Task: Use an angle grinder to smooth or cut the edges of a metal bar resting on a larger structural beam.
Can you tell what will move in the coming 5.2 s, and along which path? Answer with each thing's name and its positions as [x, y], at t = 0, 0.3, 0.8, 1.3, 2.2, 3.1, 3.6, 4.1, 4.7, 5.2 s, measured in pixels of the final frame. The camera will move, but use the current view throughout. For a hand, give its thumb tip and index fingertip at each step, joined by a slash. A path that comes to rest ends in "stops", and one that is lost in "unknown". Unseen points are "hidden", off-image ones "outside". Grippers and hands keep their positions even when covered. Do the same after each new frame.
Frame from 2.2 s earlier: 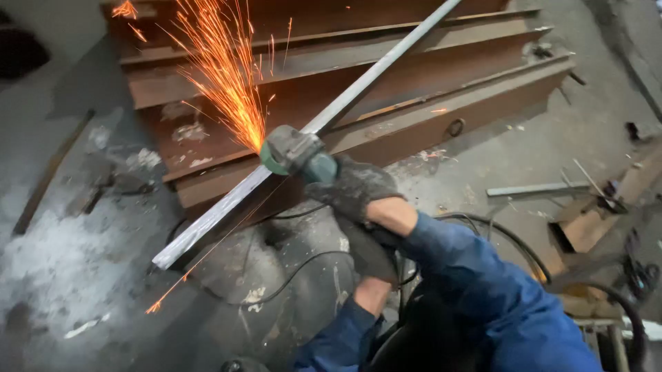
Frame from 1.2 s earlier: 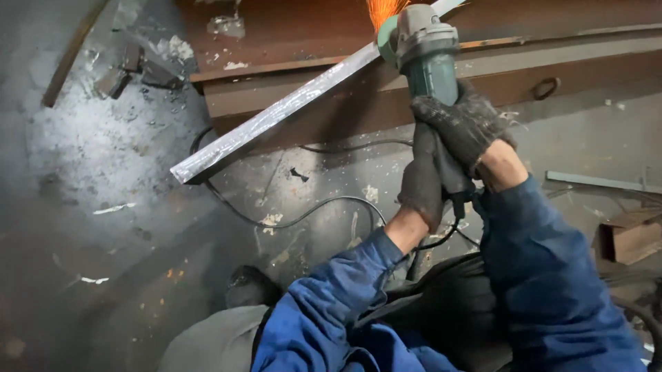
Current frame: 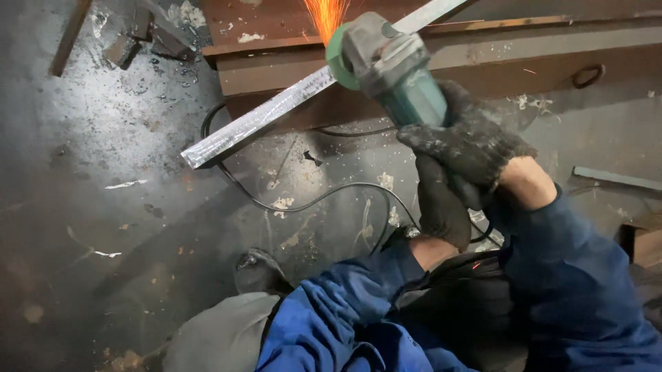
green and grey angle grinder: [401, 83] [456, 51] [426, 71] [414, 75] [394, 86] [370, 87] [352, 98] [345, 105] [372, 92] [359, 93]
left hand: [425, 175]/[462, 177] [450, 137]/[485, 151] [444, 154]/[463, 135] [431, 154]/[462, 139] [420, 160]/[461, 154] [406, 165]/[435, 147] [395, 169]/[432, 154] [402, 173]/[431, 150] [407, 170]/[439, 155] [406, 166]/[441, 153]
right hand: [404, 139]/[429, 87] [444, 101]/[481, 79] [423, 128]/[464, 84] [409, 148]/[439, 90] [398, 147]/[436, 90] [370, 158]/[401, 93] [363, 164]/[391, 98] [365, 162]/[390, 98] [371, 167]/[389, 103] [359, 166]/[385, 102]

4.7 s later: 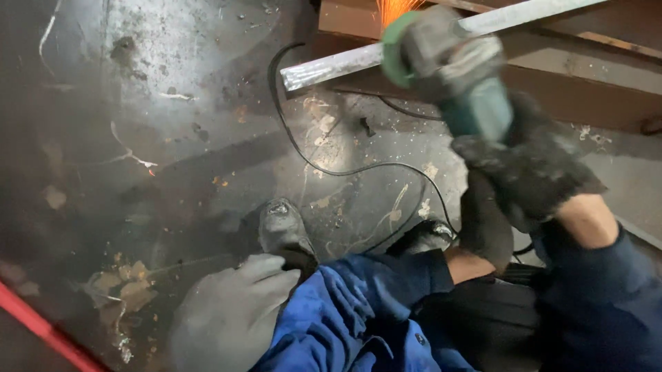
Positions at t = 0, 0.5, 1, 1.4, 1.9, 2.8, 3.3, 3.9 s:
green and grey angle grinder: [465, 81] [451, 78] [434, 71] [409, 80] [394, 75] [382, 79] [397, 80] [420, 65]
left hand: [468, 172]/[502, 167] [470, 168]/[506, 165] [456, 159]/[493, 144] [459, 160]/[492, 148] [440, 163]/[467, 143] [441, 156]/[474, 143] [442, 158]/[473, 141] [453, 153]/[484, 134]
right hand: [452, 158]/[486, 97] [437, 153]/[479, 95] [425, 146]/[464, 86] [403, 153]/[439, 86] [387, 149]/[425, 84] [389, 152]/[424, 84] [402, 151]/[438, 79] [410, 144]/[452, 80]

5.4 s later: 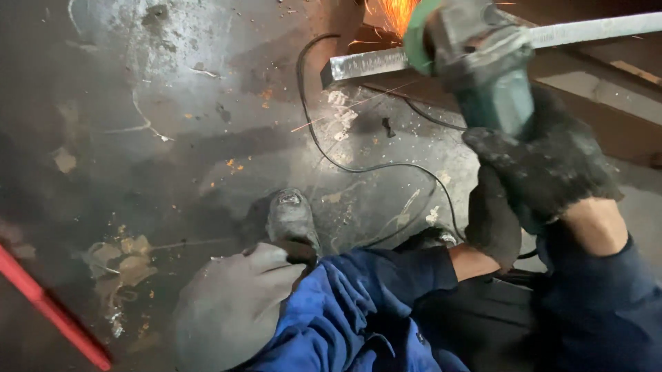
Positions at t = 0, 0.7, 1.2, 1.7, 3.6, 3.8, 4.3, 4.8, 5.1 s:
green and grey angle grinder: [488, 70] [469, 78] [477, 79] [458, 81] [460, 69] [453, 74] [478, 68] [459, 69] [460, 80]
left hand: [487, 166]/[524, 163] [488, 167]/[526, 156] [493, 171]/[528, 159] [479, 170]/[517, 160] [471, 164]/[503, 152] [462, 169]/[492, 157] [466, 173]/[498, 161] [464, 166]/[498, 152] [476, 177]/[513, 162]
right hand: [449, 144]/[497, 83] [459, 148]/[507, 91] [506, 148]/[551, 97] [469, 147]/[514, 100] [531, 128]/[587, 54] [491, 133]/[546, 57] [461, 137]/[507, 88] [547, 198]/[533, 178] [459, 149]/[506, 93]

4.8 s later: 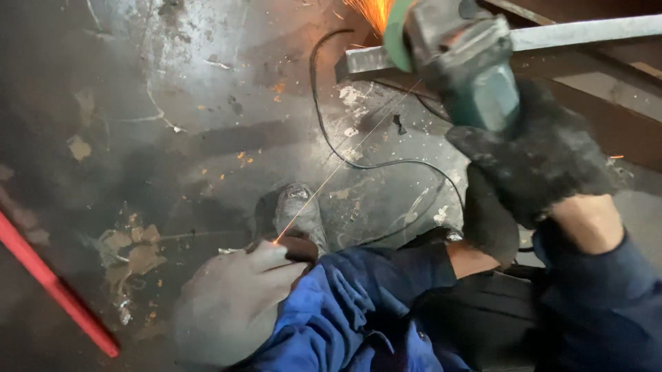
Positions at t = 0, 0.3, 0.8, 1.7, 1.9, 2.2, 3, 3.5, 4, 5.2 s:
green and grey angle grinder: [471, 70] [472, 82] [632, 62] [612, 61] [580, 58] [599, 54] [620, 61] outside outside [644, 56]
left hand: [474, 168]/[509, 154] [486, 179]/[524, 165] [578, 148]/[612, 168] [549, 149]/[583, 152] [533, 150]/[568, 143] [547, 144]/[586, 149] [555, 138]/[605, 145] [573, 123]/[609, 131] [596, 130]/[617, 140] [605, 144]/[632, 174]
right hand: [559, 201]/[545, 181] [471, 150]/[519, 94] [591, 112]/[641, 104] [581, 113]/[615, 98] [563, 112]/[606, 94] [571, 104]/[605, 94] [579, 106]/[610, 96] [631, 87]/[645, 84] [644, 111]/outside [626, 100]/[645, 93]

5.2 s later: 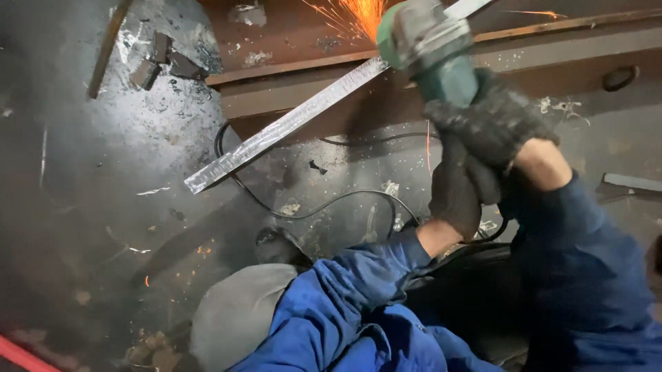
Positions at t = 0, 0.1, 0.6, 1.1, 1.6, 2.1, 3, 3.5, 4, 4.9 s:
green and grey angle grinder: [440, 60] [433, 66] [443, 72] [458, 55] [447, 49] [456, 47] [446, 46] [445, 58] [454, 64] [451, 58]
left hand: [454, 140]/[489, 158] [452, 140]/[488, 151] [453, 145]/[489, 171] [455, 133]/[494, 156] [448, 131]/[482, 160] [449, 141]/[490, 141] [448, 130]/[487, 139] [441, 142]/[479, 135] [450, 146]/[493, 135] [455, 158]/[492, 162]
right hand: [433, 108]/[469, 81] [433, 124]/[461, 88] [513, 167]/[500, 149] [535, 148]/[526, 137] [506, 151]/[502, 149] [513, 167]/[505, 160] [438, 141]/[446, 109] [430, 113]/[462, 90] [439, 124]/[463, 103] [510, 183]/[512, 170]

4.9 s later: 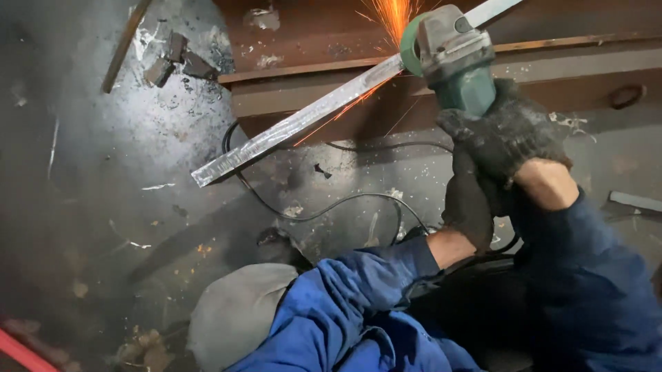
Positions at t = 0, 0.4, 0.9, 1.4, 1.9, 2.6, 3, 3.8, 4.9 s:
green and grey angle grinder: [455, 66] [439, 75] [436, 75] [418, 80] [414, 83] [427, 74] [415, 88] [382, 102] [433, 98]
left hand: [457, 164]/[493, 169] [446, 167]/[483, 167] [440, 164]/[485, 170] [431, 164]/[474, 158] [430, 163]/[474, 155] [428, 157]/[467, 149] [426, 166]/[464, 154] [421, 176]/[454, 157] [452, 185]/[475, 171]
right hand: [511, 193]/[513, 180] [503, 197]/[506, 194] [497, 199]/[500, 194] [486, 193]/[485, 189] [490, 192]/[486, 190] [494, 189]/[493, 186] [500, 197]/[499, 195] [487, 206]/[487, 199] [517, 213]/[515, 210]

